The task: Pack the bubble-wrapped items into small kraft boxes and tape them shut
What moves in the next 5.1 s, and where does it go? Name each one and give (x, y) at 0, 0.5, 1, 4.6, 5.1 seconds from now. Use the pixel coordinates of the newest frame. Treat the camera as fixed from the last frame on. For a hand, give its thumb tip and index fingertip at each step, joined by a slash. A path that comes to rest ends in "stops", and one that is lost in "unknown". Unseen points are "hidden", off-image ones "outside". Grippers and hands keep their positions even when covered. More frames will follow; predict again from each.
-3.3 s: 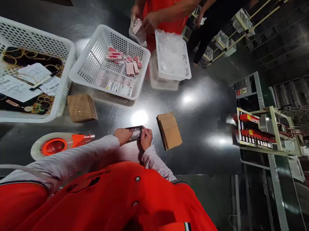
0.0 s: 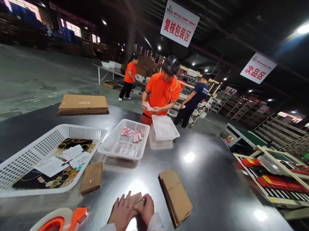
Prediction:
left hand: (129, 212)/(135, 198) (129, 219)/(136, 198) (130, 218)/(136, 198) (138, 218)/(138, 198) (138, 218)/(139, 197)
right hand: (135, 207)/(141, 203) (137, 199)/(143, 203) (137, 197)/(144, 204) (138, 200)/(144, 210) unknown

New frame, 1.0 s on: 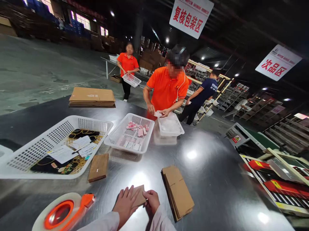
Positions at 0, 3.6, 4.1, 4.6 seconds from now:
left hand: (134, 207)/(139, 190) (141, 208)/(142, 189) (141, 208)/(142, 189) (134, 203)/(138, 190)

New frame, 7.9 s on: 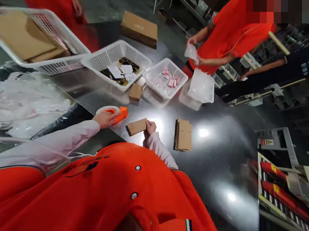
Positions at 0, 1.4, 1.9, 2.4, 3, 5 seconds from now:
small kraft box: hidden (128, 124) (119, 127) (109, 130) (111, 128) (112, 127)
orange tape dispenser: (112, 114) (116, 131) hidden hidden (101, 140) (92, 147)
left hand: (115, 118)/(117, 112) (118, 136)/(123, 126) unknown

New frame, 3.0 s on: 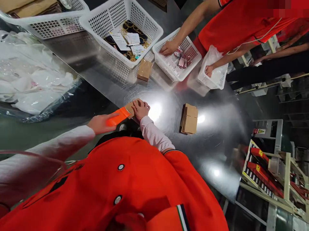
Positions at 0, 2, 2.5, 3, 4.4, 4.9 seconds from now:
small kraft box: (131, 108) (130, 108) (140, 106) (137, 111) (159, 80) (159, 80)
orange tape dispenser: (113, 119) (106, 125) (125, 113) (115, 121) hidden (121, 72)
left hand: (117, 125)/(117, 114) (113, 130)/(114, 121) (125, 121)/(127, 111) (118, 127)/(119, 116) unknown
right hand: (132, 106)/(133, 101) (141, 113)/(133, 104) (143, 119)/(143, 99) (143, 116)/(135, 106) unknown

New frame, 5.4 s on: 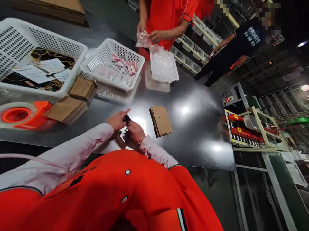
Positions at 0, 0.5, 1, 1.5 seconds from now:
left hand: (124, 122)/(127, 111) (121, 129)/(120, 133) (130, 125)/(133, 123) unknown
right hand: (128, 132)/(124, 132) (116, 146)/(117, 146) (125, 141)/(126, 144) (128, 126)/(132, 135)

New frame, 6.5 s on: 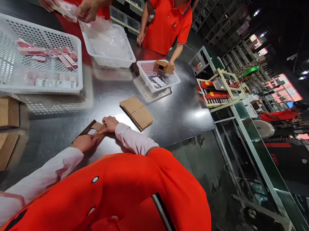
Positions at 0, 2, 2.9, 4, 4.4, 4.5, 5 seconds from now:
orange tape dispenser: hidden (19, 221) (63, 197) (76, 178) (75, 176) (60, 211) hidden
small kraft box: (92, 133) (82, 158) (80, 160) (92, 151) (92, 154) (87, 163) (85, 168)
left hand: (97, 139)/(93, 143) (30, 212)/(7, 209) (72, 199)/(61, 187) (81, 187)/(76, 171) (80, 184)/(77, 171) (71, 208)/(67, 191) unknown
right hand: (101, 134)/(103, 125) (85, 142)/(85, 142) (75, 152)/(80, 144) (95, 146)/(90, 141) (98, 157)/(80, 154) (97, 157)/(81, 156) (97, 169)/(75, 163)

